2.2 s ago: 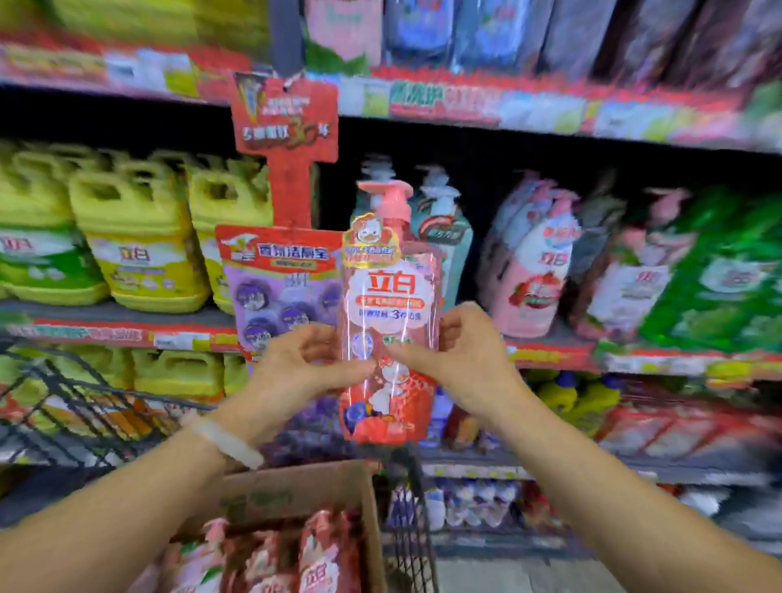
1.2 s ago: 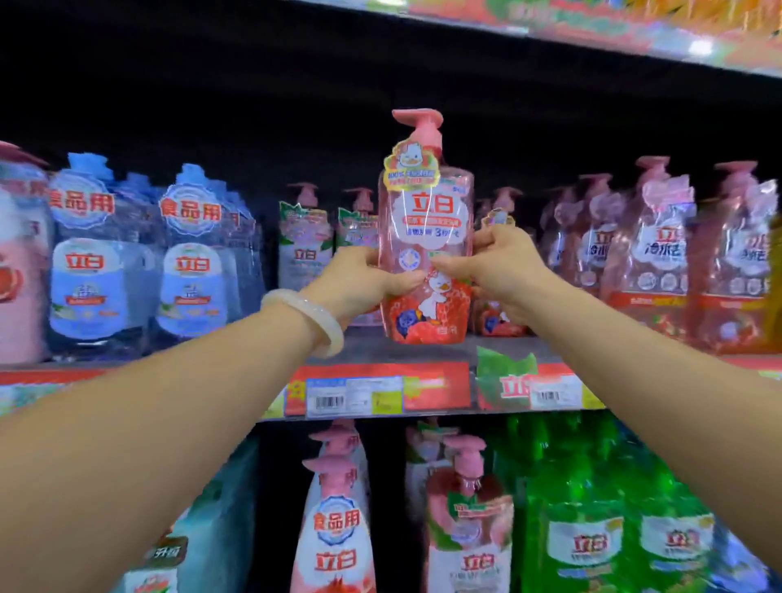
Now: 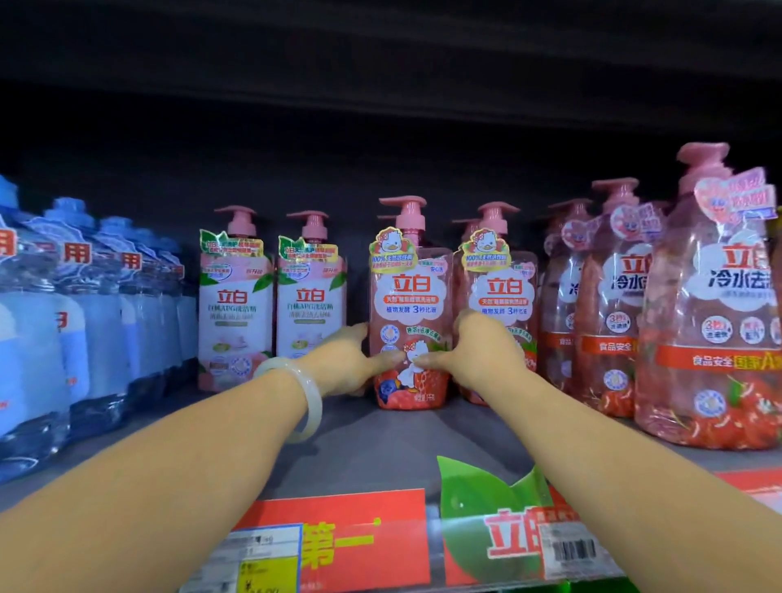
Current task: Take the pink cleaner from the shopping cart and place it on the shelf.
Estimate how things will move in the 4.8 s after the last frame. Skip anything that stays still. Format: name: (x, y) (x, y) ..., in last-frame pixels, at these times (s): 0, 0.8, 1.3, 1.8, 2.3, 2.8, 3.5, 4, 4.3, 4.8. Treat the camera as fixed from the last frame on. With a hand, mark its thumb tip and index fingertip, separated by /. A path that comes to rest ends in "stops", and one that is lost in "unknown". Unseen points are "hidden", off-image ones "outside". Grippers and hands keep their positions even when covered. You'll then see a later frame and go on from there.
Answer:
pink berry-label pump bottle: hidden hidden hidden hidden hidden hidden hidden (188, 253) (436, 315) (515, 324)
left hand: (404, 352)/(391, 340) (410, 379)/(388, 334) unknown
right hand: (413, 358)/(453, 337) (413, 358)/(458, 356) (257, 250)/(301, 239) unknown

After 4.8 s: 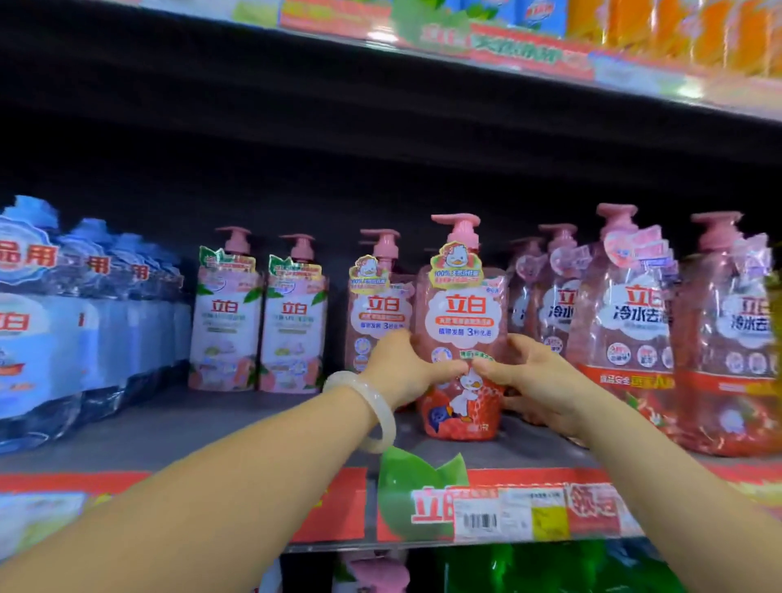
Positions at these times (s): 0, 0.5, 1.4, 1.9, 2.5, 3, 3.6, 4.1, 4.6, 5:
pink berry-label pump bottle: (461, 342) (476, 342) (477, 342) (475, 330) stops
left hand: (467, 370)/(438, 348) (479, 401)/(436, 348) (481, 399)/(457, 374) (294, 427)/(287, 382) unknown
right hand: (466, 361)/(470, 343) (482, 359)/(487, 346) (484, 362)/(491, 350) (285, 380)/(304, 341) unknown

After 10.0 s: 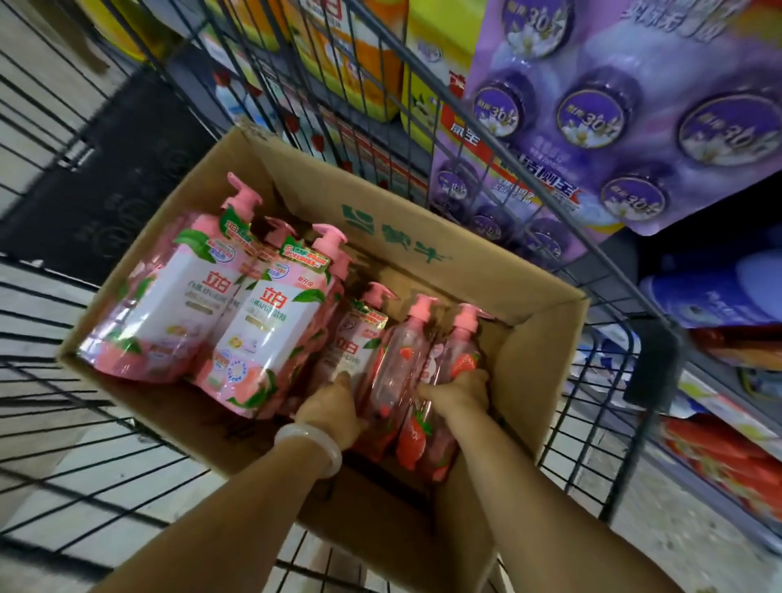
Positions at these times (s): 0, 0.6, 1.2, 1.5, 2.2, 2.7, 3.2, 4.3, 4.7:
pink berry-label pump bottle: (442, 394) (460, 399) hidden hidden hidden hidden hidden hidden hidden
left hand: (369, 416)/(347, 379) (454, 503)/(444, 392) unknown
right hand: (412, 384)/(472, 379) (468, 451)/(477, 313) unknown

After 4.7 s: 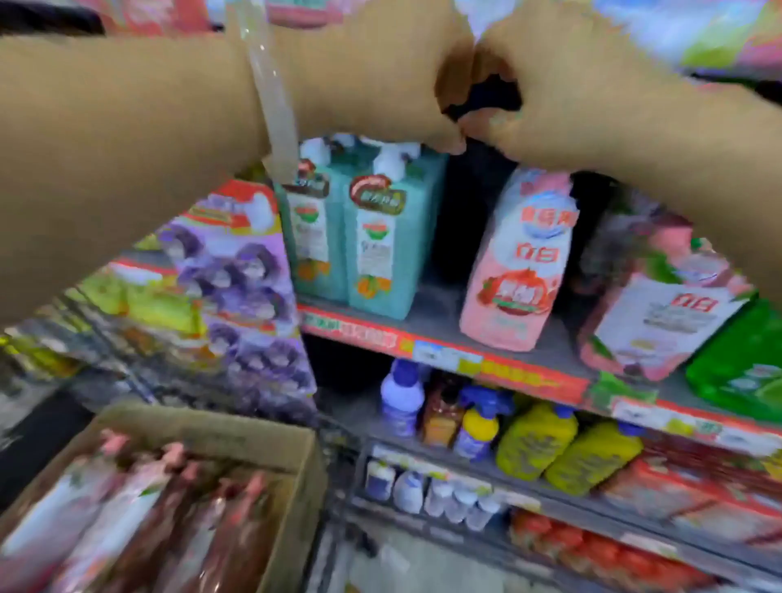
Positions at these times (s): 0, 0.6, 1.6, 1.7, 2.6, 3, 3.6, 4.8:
pink berry-label pump bottle: (235, 538) (235, 538) (222, 546) (207, 541) outside hidden outside outside
left hand: (467, 152)/(459, 134) (199, 555)/(182, 527) (232, 555)/(207, 563) (218, 547)/(208, 555) (247, 102)/(298, 9) outside outside outside
right hand: (441, 109)/(464, 96) (215, 526)/(227, 516) (238, 526)/(239, 541) (215, 524)/(223, 539) outside unknown

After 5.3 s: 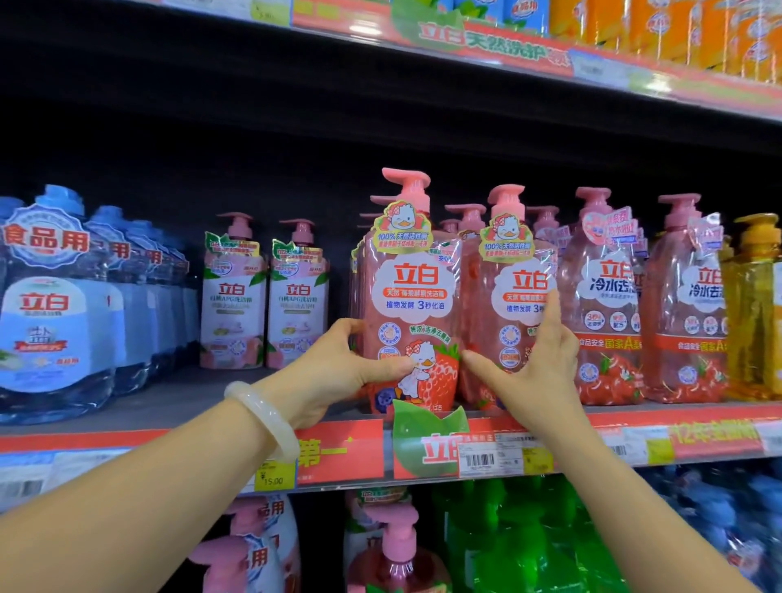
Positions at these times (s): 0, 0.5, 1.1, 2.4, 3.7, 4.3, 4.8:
pink berry-label pump bottle: (511, 308) (514, 308) (512, 310) hidden hidden (444, 302) (444, 302)
pink berry-label pump bottle: (412, 308) (421, 309) (414, 312) hidden hidden (365, 299) (365, 299)
pink pump bottle with white peach label: hidden hidden hidden hidden outside (149, 228) (242, 298)
left hand: (414, 362)/(381, 328) (428, 368)/(423, 354) (426, 368)/(411, 344) unknown

